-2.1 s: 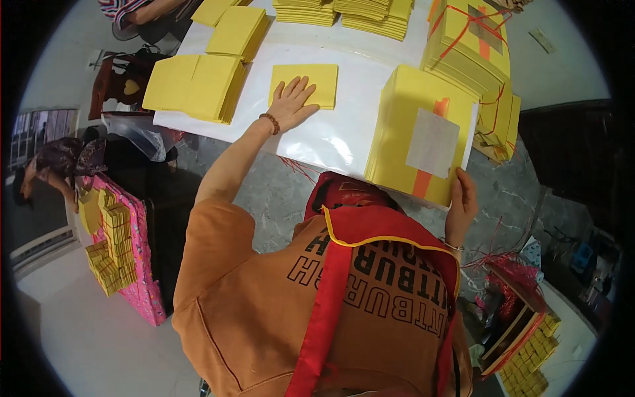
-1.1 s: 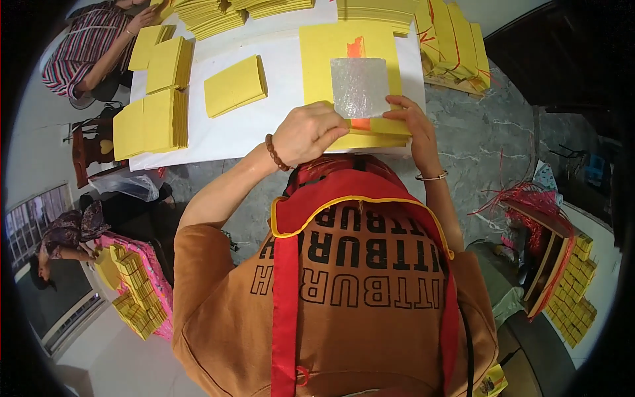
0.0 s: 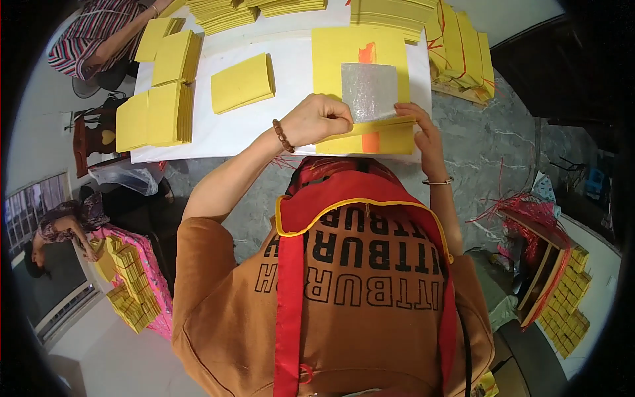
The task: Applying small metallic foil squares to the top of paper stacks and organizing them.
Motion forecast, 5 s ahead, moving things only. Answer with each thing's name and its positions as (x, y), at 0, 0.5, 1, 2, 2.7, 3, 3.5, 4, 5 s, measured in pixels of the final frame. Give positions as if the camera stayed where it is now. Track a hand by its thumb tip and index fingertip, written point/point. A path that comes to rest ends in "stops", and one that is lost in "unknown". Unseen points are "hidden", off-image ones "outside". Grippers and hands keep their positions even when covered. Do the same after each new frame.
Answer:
yellow paper sheets with silver foil: (364, 90) (365, 87) (367, 100) (359, 90) (360, 90) (360, 92) (276, 54) (244, 82) (238, 80)
left hand: (345, 126)/(345, 130) (323, 122)/(337, 99) (321, 121)/(324, 119) (324, 101)/(318, 95) (370, 123)/(378, 90) (366, 127)/(376, 99) (280, 78)/(287, 50) (249, 103)/(255, 79) (354, 145)/(357, 134)
right hand: (405, 136)/(398, 115) (398, 127)/(399, 117) (398, 137)/(397, 122) (393, 104)/(399, 89) (373, 145)/(382, 113) (369, 153)/(377, 119) (442, 120)/(432, 105) (425, 123)/(419, 114) (410, 117)/(395, 119)

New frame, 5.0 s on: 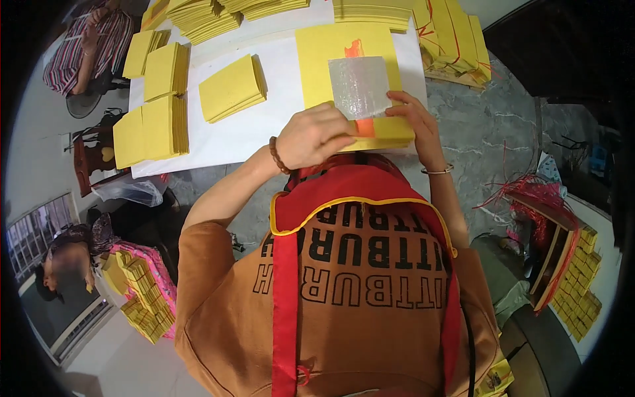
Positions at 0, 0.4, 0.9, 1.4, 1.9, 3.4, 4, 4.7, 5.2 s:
yellow paper sheets with silver foil: (353, 85) (353, 85) (353, 85) (354, 85) (356, 111) (351, 87) stops
left hand: (349, 143)/(351, 131) (346, 133)/(346, 131) (343, 127)/(344, 129) (320, 130)/(341, 104) (318, 141)/(328, 126) (319, 94)/(316, 101) (335, 90)/(326, 62) (361, 113)/(363, 81) (359, 112)/(372, 84)
right hand: (404, 109)/(389, 112) (404, 104)/(387, 111) (415, 104)/(390, 110) (390, 120)/(389, 110) (389, 145)/(386, 132) (384, 101)/(390, 81) (382, 98)/(388, 81) (358, 153)/(367, 115) (443, 106)/(437, 82)

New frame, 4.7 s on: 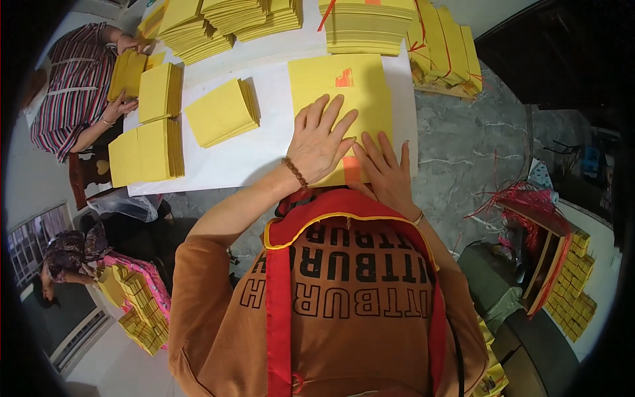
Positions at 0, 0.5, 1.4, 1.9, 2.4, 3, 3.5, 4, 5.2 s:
yellow paper sheets with silver foil: (343, 121) (347, 122) (227, 111) (220, 110) stops
left hand: (351, 144)/(353, 113) (350, 142)/(362, 116) (234, 130)/(237, 105) (252, 134)/(258, 105) (334, 181)/(336, 169) (331, 166)/(326, 163) (309, 158)/(317, 134) (309, 147)/(308, 143) (335, 139)/(340, 124)
right hand: (349, 182)/(357, 145) (431, 138)/(426, 112) (417, 134)/(406, 122) (395, 139)/(394, 124) (386, 141)/(381, 134) (395, 143)/(382, 140) (381, 145)/(379, 133) (378, 151)/(376, 139) (374, 123)/(382, 102)

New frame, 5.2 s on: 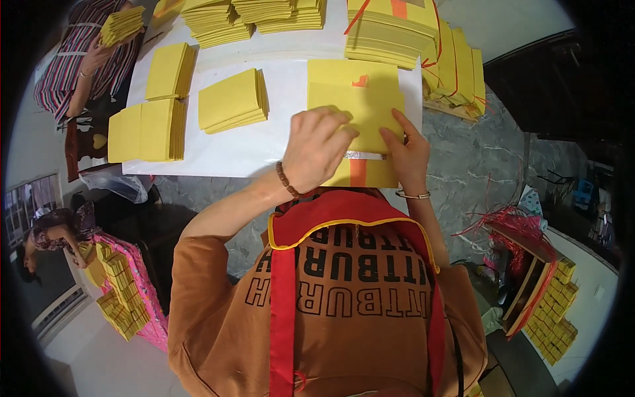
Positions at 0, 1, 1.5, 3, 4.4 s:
yellow paper sheets with silver foil: (355, 120) (354, 122) (357, 124) (225, 96) (225, 96)
left hand: (345, 141)/(353, 127) (360, 143)/(365, 120) (362, 142)/(371, 118) (259, 122)/(271, 96) (335, 162)/(336, 163)
right hand: (383, 131)/(393, 112) (355, 182)/(364, 151) (431, 143)/(421, 123) (401, 148)/(398, 137) (407, 154)/(391, 152)

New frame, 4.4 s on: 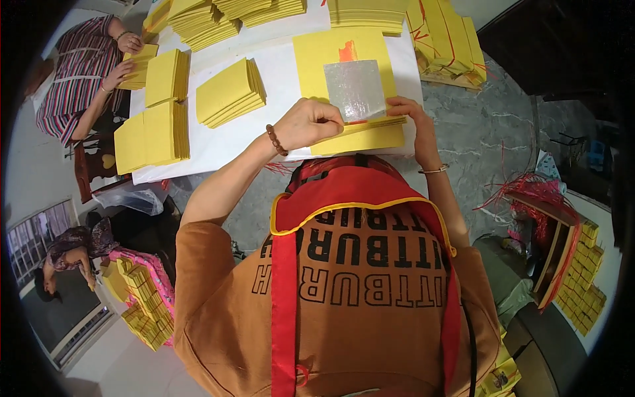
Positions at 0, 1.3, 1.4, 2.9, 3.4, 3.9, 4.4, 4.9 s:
yellow paper sheets with silver foil: (350, 88) (352, 84) (351, 83) (346, 86) (345, 83) (287, 65) (227, 90) (226, 91)
left hand: (335, 130)/(337, 131) (314, 100)/(312, 105) (314, 99)/(312, 105) (359, 109)/(357, 78) (353, 113)/(357, 85) (283, 84)/(290, 58) (231, 107)/(233, 85) (234, 112)/(230, 83)
right hand: (408, 113)/(392, 113) (382, 92)/(382, 80) (381, 92)/(383, 78) (368, 109)/(380, 81) (365, 130)/(370, 99) (444, 93)/(432, 78) (433, 97)/(420, 87) (422, 100)/(417, 89)

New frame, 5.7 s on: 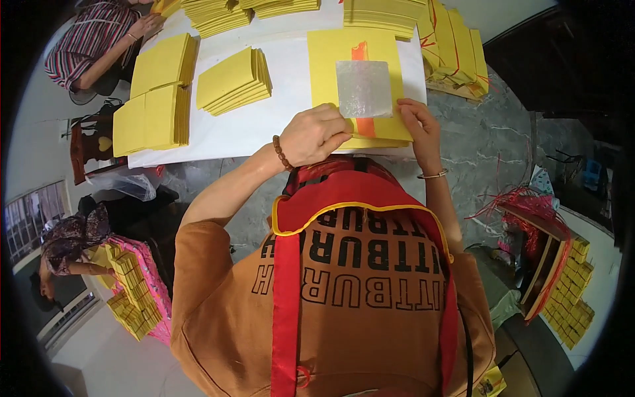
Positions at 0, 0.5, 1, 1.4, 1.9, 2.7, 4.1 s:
yellow paper sheets with silver foil: (359, 87) (359, 86) (359, 87) (359, 85) (359, 110) (355, 89) (356, 87)
left hand: (347, 141)/(347, 131) (342, 130)/(341, 129) (340, 128)/(339, 130) (339, 123)/(341, 123) (309, 131)/(330, 117) (320, 95)/(314, 109) (363, 117)/(367, 86)
right hand: (403, 112)/(398, 108) (408, 104)/(399, 106) (413, 102)/(400, 108) (399, 118)/(397, 110) (396, 131)/(395, 119) (384, 102)/(390, 84) (358, 144)/(376, 107)

